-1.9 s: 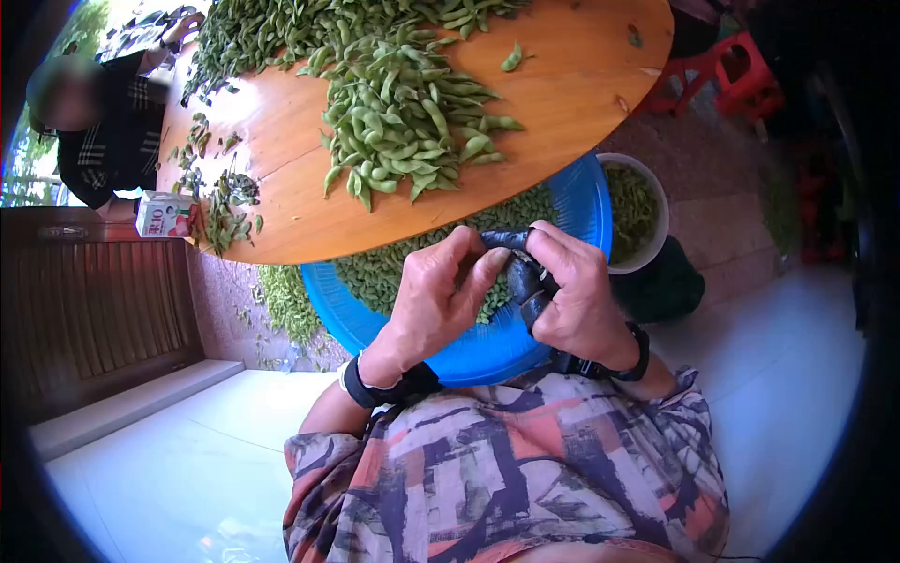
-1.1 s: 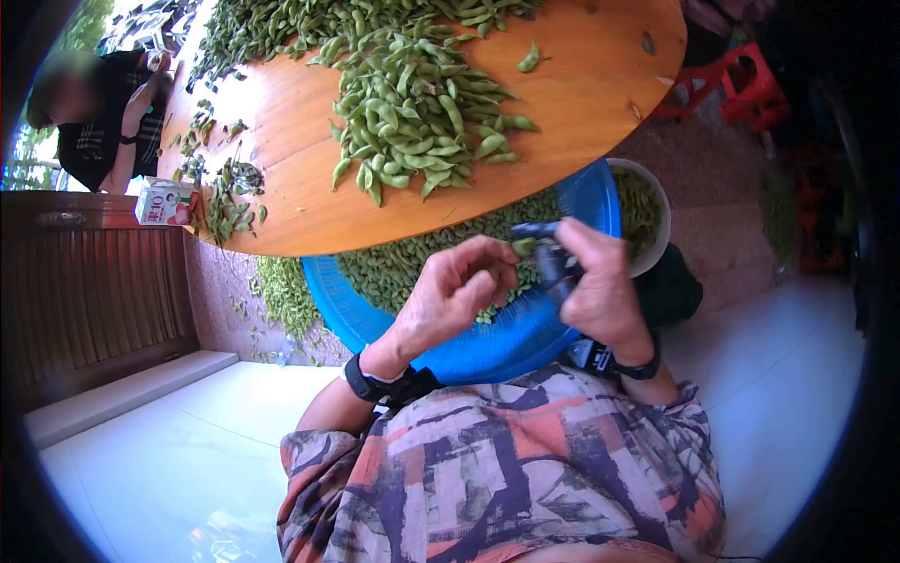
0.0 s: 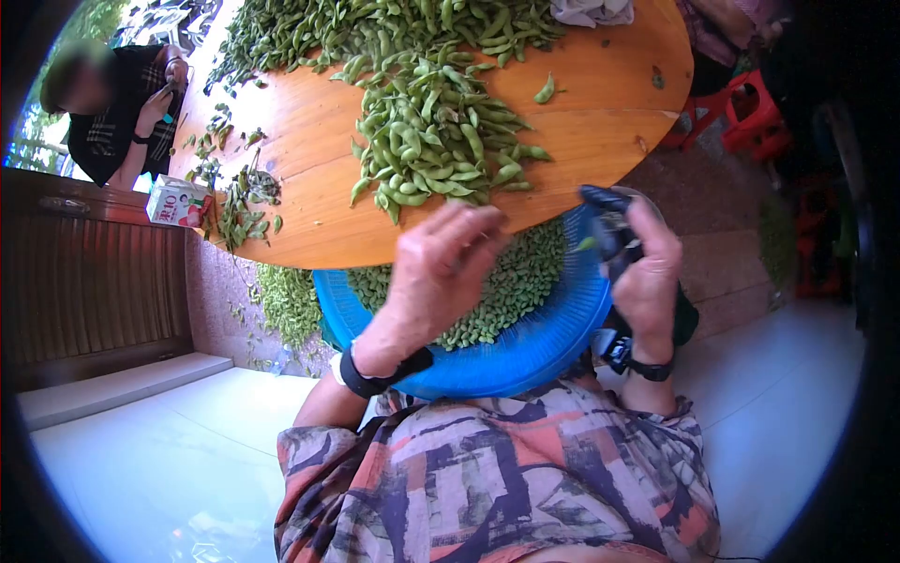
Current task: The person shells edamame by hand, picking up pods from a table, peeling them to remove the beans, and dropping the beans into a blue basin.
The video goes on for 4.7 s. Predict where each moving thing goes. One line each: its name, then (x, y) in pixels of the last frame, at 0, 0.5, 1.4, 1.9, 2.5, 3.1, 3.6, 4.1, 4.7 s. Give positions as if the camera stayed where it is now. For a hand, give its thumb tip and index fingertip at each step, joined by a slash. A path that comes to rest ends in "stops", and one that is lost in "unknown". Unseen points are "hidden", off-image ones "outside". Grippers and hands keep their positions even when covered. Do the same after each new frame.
green edamame pod: hidden hidden (473, 216) (495, 215) (495, 212) (521, 223) hidden hidden hidden
left hand: (496, 241)/(500, 221) (434, 200)/(445, 177) (470, 228)/(466, 221) (503, 236)/(494, 230) (488, 215)/(507, 221) (502, 245)/(524, 223) (451, 206)/(469, 185) (491, 236)/(488, 223) (499, 249)/(484, 238)
right hand: (612, 244)/(607, 228) (659, 225)/(656, 201) (500, 225)/(485, 218) (521, 220)/(506, 217) (526, 250)/(514, 219) (555, 241)/(550, 218) (675, 233)/(666, 197) (528, 243)/(497, 213) (534, 249)/(524, 258)

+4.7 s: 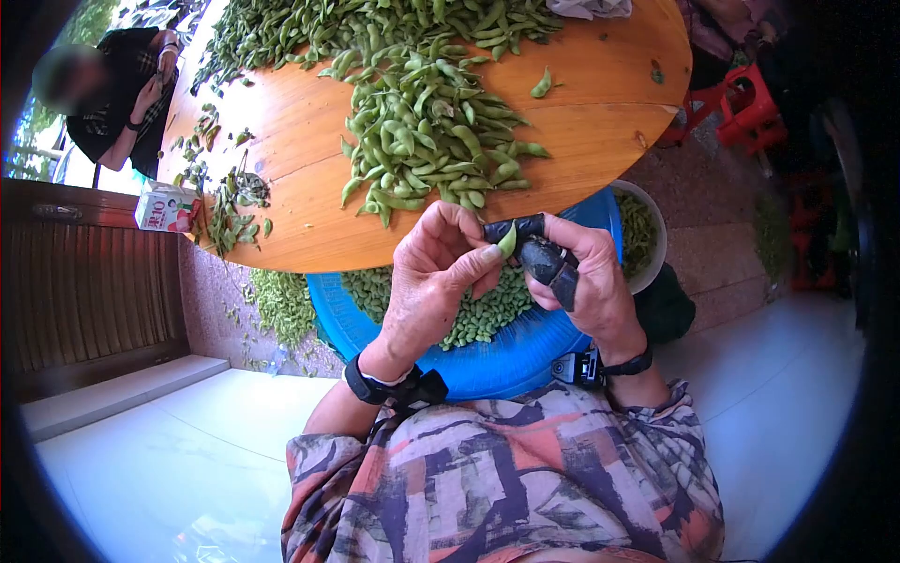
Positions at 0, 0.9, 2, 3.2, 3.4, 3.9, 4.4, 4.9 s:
left hand: (497, 253)/(481, 242) (473, 278)/(487, 255) (455, 217)/(479, 196) (490, 281)/(489, 244) (469, 280)/(480, 266) (425, 222)/(449, 197) (434, 213)/(447, 204) (524, 268)/(519, 260)
right hand: (534, 253)/(524, 262) (579, 276)/(557, 233) (664, 236)/(657, 211) (571, 294)/(552, 261) (593, 281)/(575, 242) (661, 220)/(663, 200) (651, 217)/(651, 194) (556, 275)/(540, 239)

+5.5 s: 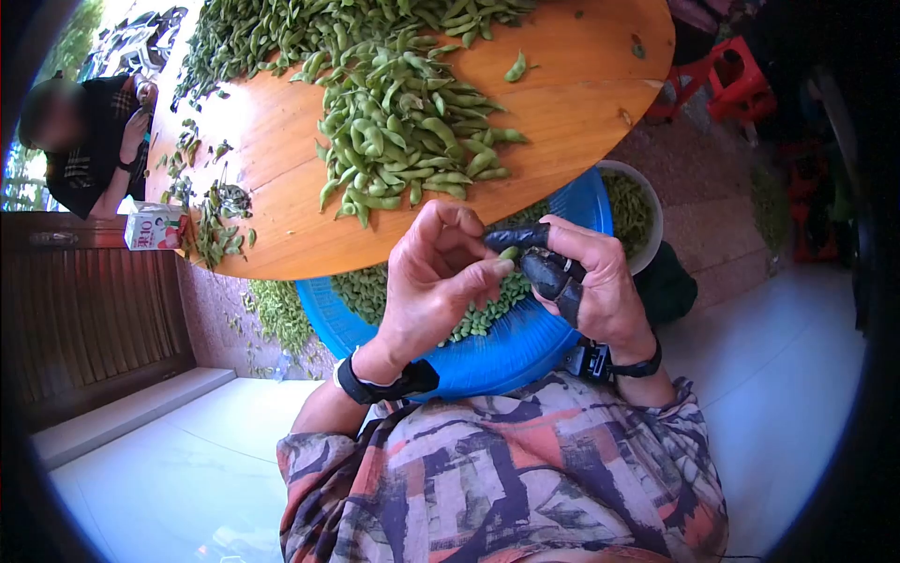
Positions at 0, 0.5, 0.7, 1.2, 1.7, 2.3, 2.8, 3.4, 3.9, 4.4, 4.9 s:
green edamame pod: (508, 255) (563, 229) (586, 218) (626, 198) hidden hidden hidden hidden hidden hidden hidden
green edamame pod: hidden hidden hidden hidden (480, 206) (506, 279) (496, 267) (488, 262) (660, 184) hidden hidden
left hand: (504, 263)/(478, 231) (463, 287)/(471, 277) (436, 287)/(455, 273) (433, 206)/(449, 180) (473, 221)/(473, 204) (486, 277)/(491, 282) (499, 281)/(496, 286) (484, 265)/(506, 266) (430, 227)/(445, 202) (427, 198)/(437, 179) (488, 237)/(474, 227)
right hand: (537, 269)/(521, 253) (580, 256)/(553, 209) (567, 254)/(551, 219) (668, 208)/(637, 196) (580, 242)/(564, 214) (542, 266)/(517, 271) (527, 281)/(515, 274) (526, 283)/(515, 264) (680, 215)/(673, 191) (609, 230)/(609, 218) (539, 248)/(511, 214)

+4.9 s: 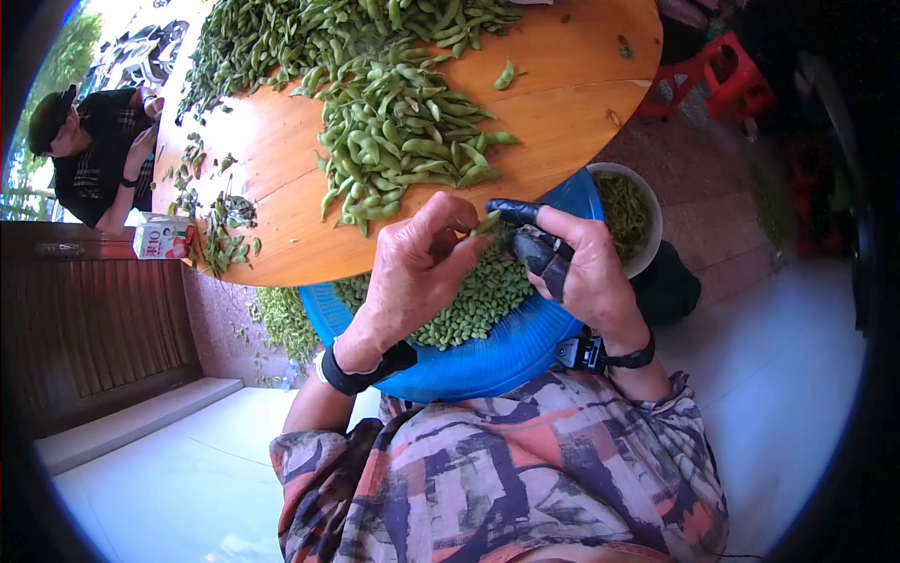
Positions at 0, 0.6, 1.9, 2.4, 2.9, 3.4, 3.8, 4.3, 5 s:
green edamame pod: (487, 224) (502, 237) (510, 263) (505, 263) (500, 258) (491, 290) (506, 251) (509, 252) hidden
green edamame pod: hidden (407, 234) (407, 234) (407, 234) (407, 234) (407, 234) (407, 234) (407, 234) (468, 243)
left hand: (481, 239)/(466, 230) (486, 259)/(483, 247) (521, 275)/(512, 252) (503, 268)/(522, 248) (480, 249)/(497, 246) (483, 263)/(496, 264) (497, 260)/(514, 251) (499, 271)/(515, 250) (423, 239)/(431, 225)
right hand: (529, 248)/(501, 216) (522, 255)/(513, 264) (544, 287)/(544, 273) (536, 294)/(534, 276) (533, 270)/(533, 232) (524, 296)/(507, 261) (527, 277)/(528, 258) (560, 257)/(532, 226) (601, 231)/(584, 229)

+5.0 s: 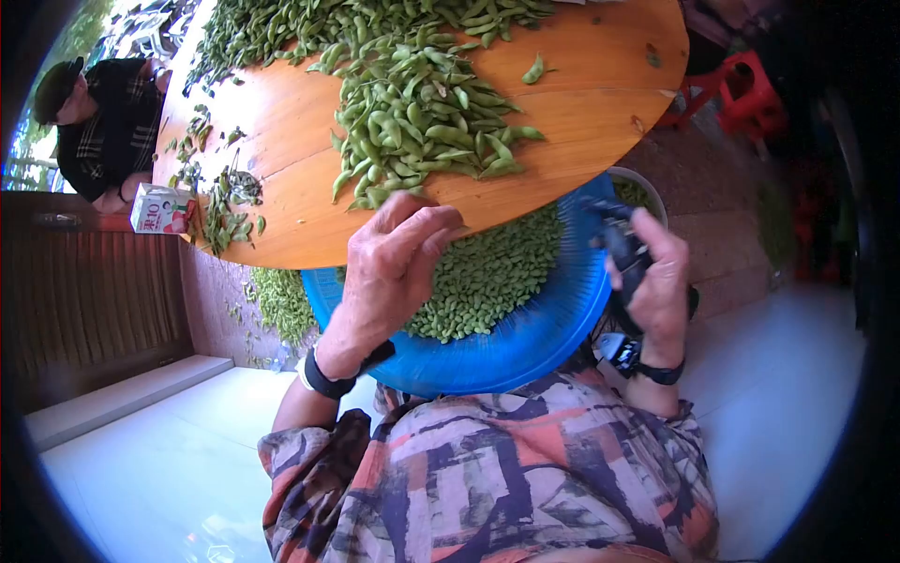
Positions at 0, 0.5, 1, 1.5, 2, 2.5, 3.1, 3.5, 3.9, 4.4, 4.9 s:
green edamame pod: (487, 237) (530, 248) (544, 238) (547, 249) (539, 253) (542, 253) (618, 226) hidden hidden hidden hidden
green edamame pod: hidden hidden hidden hidden hidden hidden hidden hidden (543, 216) (527, 244) hidden
left hand: (443, 230)/(453, 216) (523, 251)/(523, 263) (536, 246)/(540, 254) (538, 251)/(539, 258) (537, 267)/(539, 257) (539, 250)/(535, 274) (532, 307)/(534, 294) (502, 177)/(505, 160) (538, 217)/(534, 230) (517, 238)/(515, 253) (502, 262)/(484, 278)
right hand: (622, 237)/(605, 234) (546, 259)/(537, 238) (566, 272)/(548, 251) (570, 280)/(559, 273) (574, 287)/(577, 260) (572, 280)/(572, 266) (666, 262)/(621, 243) (700, 244)/(697, 208) (573, 247)/(552, 218) (558, 252)/(533, 253) (590, 246)/(581, 213)

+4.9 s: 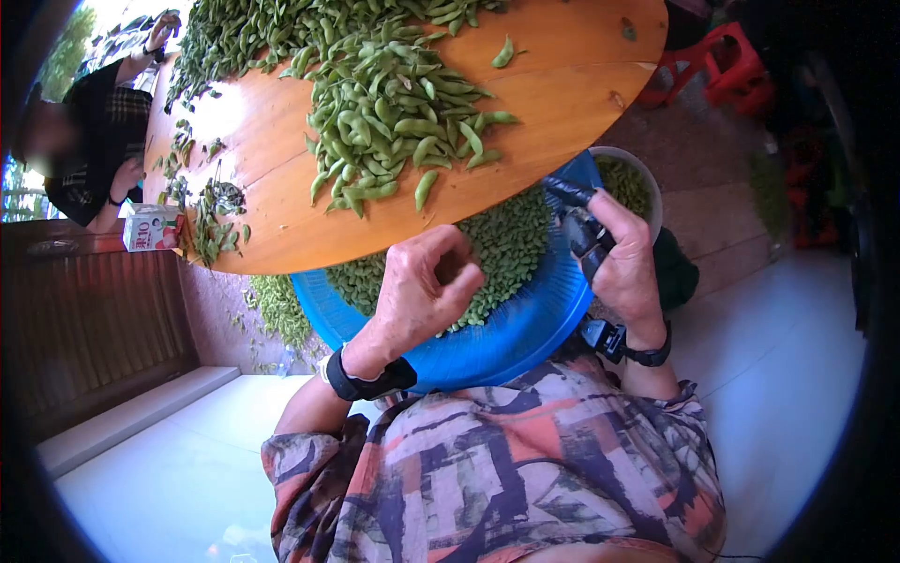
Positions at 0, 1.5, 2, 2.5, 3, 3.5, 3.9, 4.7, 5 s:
green edamame pod: (425, 189) (497, 227) (512, 238) (495, 235) (501, 238) (656, 179) hidden hidden hidden
left hand: (481, 252)/(465, 269) (488, 234)/(490, 234) (498, 254)/(504, 247) (497, 237)/(507, 272) (496, 248)/(516, 235) (461, 210)/(486, 185) (473, 123)/(489, 104) (488, 230)/(482, 230) (491, 231)/(490, 250)
right hand: (572, 229)/(560, 195) (530, 260)/(514, 238) (538, 247)/(528, 253) (539, 267)/(531, 245) (536, 263)/(532, 243) (682, 206)/(678, 183) (634, 204)/(628, 174) (521, 239)/(505, 221) (544, 248)/(525, 254)

